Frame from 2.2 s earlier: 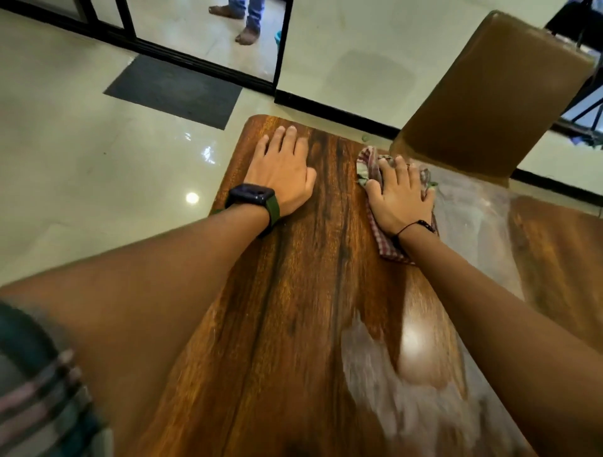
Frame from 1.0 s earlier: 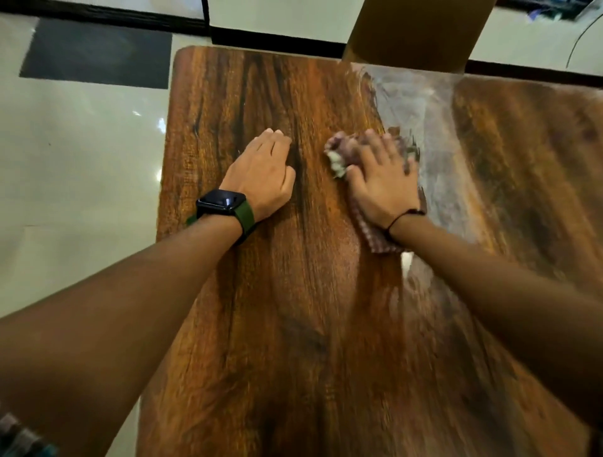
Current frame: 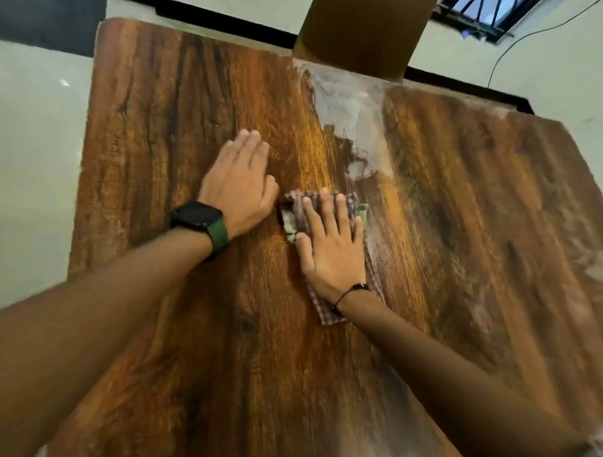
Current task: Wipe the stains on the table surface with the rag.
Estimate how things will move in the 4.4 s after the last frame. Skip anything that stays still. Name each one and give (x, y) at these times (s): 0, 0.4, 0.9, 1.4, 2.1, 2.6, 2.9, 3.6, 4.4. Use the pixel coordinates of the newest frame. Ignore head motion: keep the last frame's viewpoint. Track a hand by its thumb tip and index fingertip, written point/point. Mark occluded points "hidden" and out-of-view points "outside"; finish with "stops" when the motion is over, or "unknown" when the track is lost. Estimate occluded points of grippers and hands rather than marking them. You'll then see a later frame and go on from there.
red checkered rag: (330, 250) (385, 183) (361, 190) (362, 189) (368, 127) (351, 122) (357, 152) (335, 117) (323, 91)
left hand: (273, 171)/(262, 138) (341, 200)/(322, 162) (341, 192)/(313, 157) (341, 152)/(316, 145) (335, 126)/(310, 124) (334, 112)/(308, 88) (324, 93)/(302, 69) (315, 81)/(288, 61) (292, 61)/(254, 36)
right hand: (302, 232)/(308, 196) (368, 164)/(374, 142) (342, 191)/(329, 163) (333, 177)/(331, 143) (350, 111)/(353, 90) (332, 105)/(328, 81) (330, 133)/(324, 105) (305, 103)/(304, 71) (301, 69)/(296, 46)

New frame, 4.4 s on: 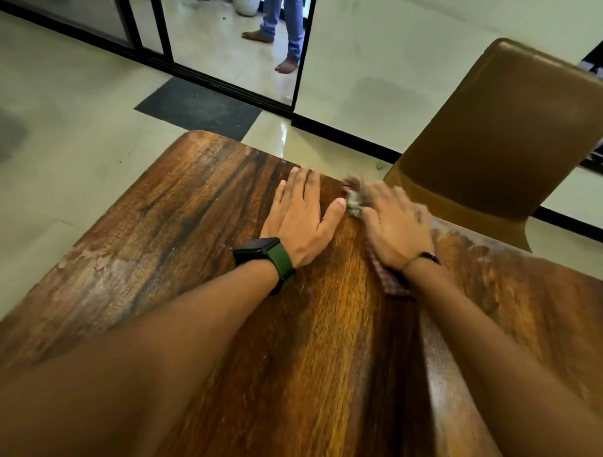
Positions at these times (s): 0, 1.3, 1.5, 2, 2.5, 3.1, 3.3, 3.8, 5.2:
red checkered rag: (388, 234) (496, 278) (369, 252) (435, 317) (397, 397) (360, 426) (382, 334) (265, 406) (237, 176)
left hand: (342, 202)/(317, 164) (353, 214)/(332, 177) (356, 216)/(335, 178) (348, 263)/(329, 222) (353, 325)/(346, 270) (315, 382)/(332, 305) (299, 376)/(317, 307) (143, 346)/(180, 284) (70, 354)/(95, 267)
right hand: (365, 206)/(369, 180) (473, 250)/(486, 228) (330, 229)/(346, 189) (405, 278)/(427, 248) (371, 348)/(393, 297) (330, 361)/(362, 315) (354, 293)/(381, 264) (227, 398)/(238, 330) (210, 153)/(226, 132)

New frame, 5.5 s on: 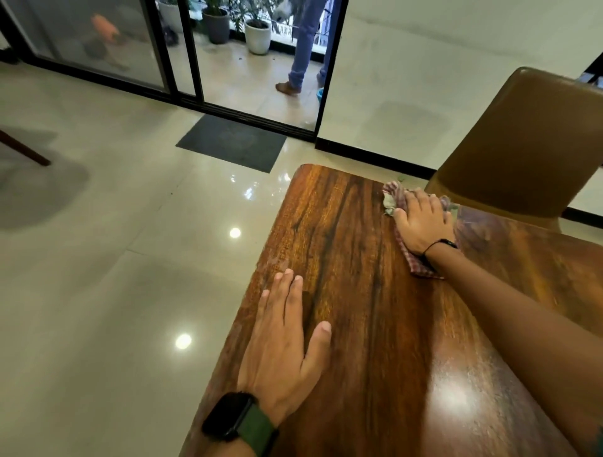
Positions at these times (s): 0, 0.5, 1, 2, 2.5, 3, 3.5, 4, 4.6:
red checkered rag: (419, 226) (278, 353) outside outside outside outside outside outside outside
left hand: (327, 323)/(297, 262) (216, 343)/(191, 284) outside unknown
right hand: (398, 206)/(406, 190) (226, 347)/(234, 296) outside/(360, 447) outside outside outside outside outside outside

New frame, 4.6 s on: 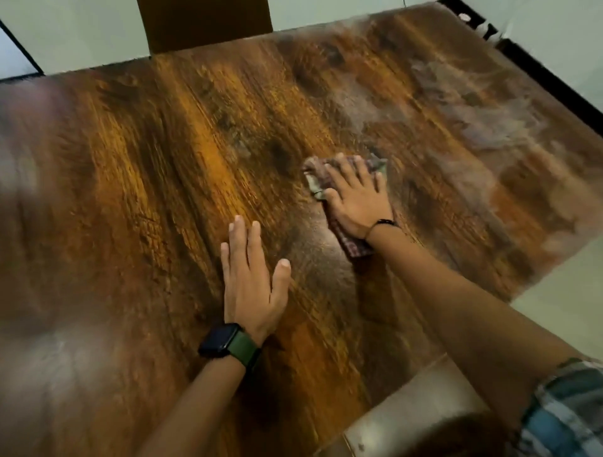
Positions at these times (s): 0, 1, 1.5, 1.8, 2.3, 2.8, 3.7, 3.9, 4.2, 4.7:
red checkered rag: (349, 200) (414, 284) (515, 228) (527, 230) (484, 198) (548, 185) (538, 100) (448, 147) (458, 99) (374, 145)
left hand: (283, 255)/(255, 220) (373, 315)/(347, 288) (374, 314)/(342, 288) (426, 298)/(396, 280) (487, 247)/(459, 230) (491, 244)/(461, 235) (440, 171)/(416, 157) (441, 153)/(410, 147) (415, 142)/(381, 143) (422, 131)/(378, 143)
right hand: (327, 187)/(327, 163) (399, 286)/(382, 253) (495, 223)/(485, 195) (505, 234)/(501, 196) (482, 223)/(457, 199) (564, 206)/(531, 195) (532, 119)/(511, 103) (458, 174)/(433, 154) (462, 118)/(440, 105) (394, 174)/(368, 156)

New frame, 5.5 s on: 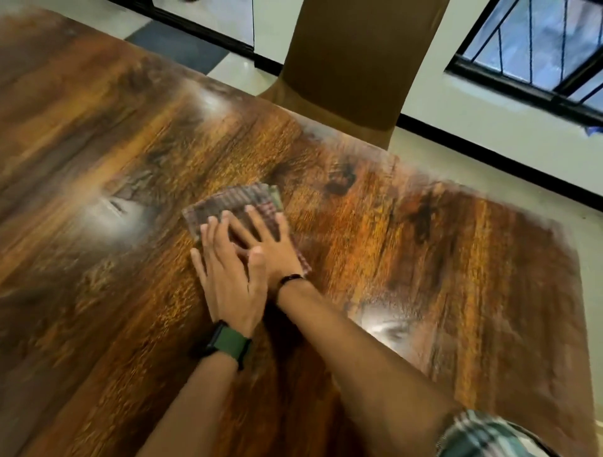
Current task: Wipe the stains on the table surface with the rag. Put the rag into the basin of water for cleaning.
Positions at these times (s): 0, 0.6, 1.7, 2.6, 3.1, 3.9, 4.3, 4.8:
red checkered rag: (240, 224) (402, 172) (517, 258) outside hidden hidden outside outside
left hand: (255, 244)/(222, 218) (293, 248)/(271, 214) (293, 254)/(268, 218) outside unknown
right hand: (231, 258)/(217, 223) (377, 172)/(384, 153) (477, 249)/(497, 236) outside unknown

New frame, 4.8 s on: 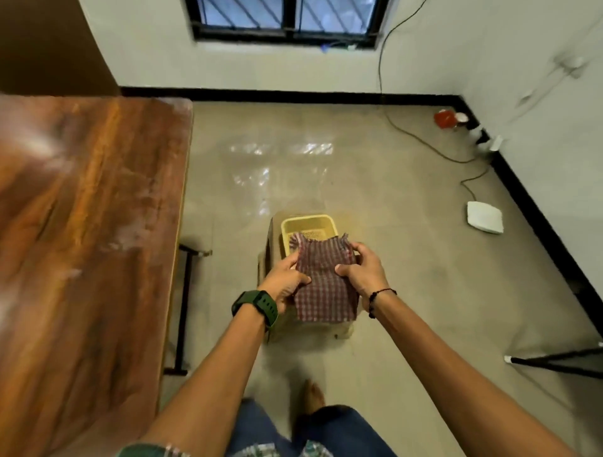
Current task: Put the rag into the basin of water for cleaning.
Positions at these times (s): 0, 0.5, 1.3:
red checkered rag: (324, 279) (321, 240) (317, 244)
left hand: (307, 281)/(310, 249) (308, 253)/(300, 230) (311, 261)/(311, 235)
right hand: (333, 266)/(341, 242) (333, 238)/(337, 216) (328, 250)/(321, 233)

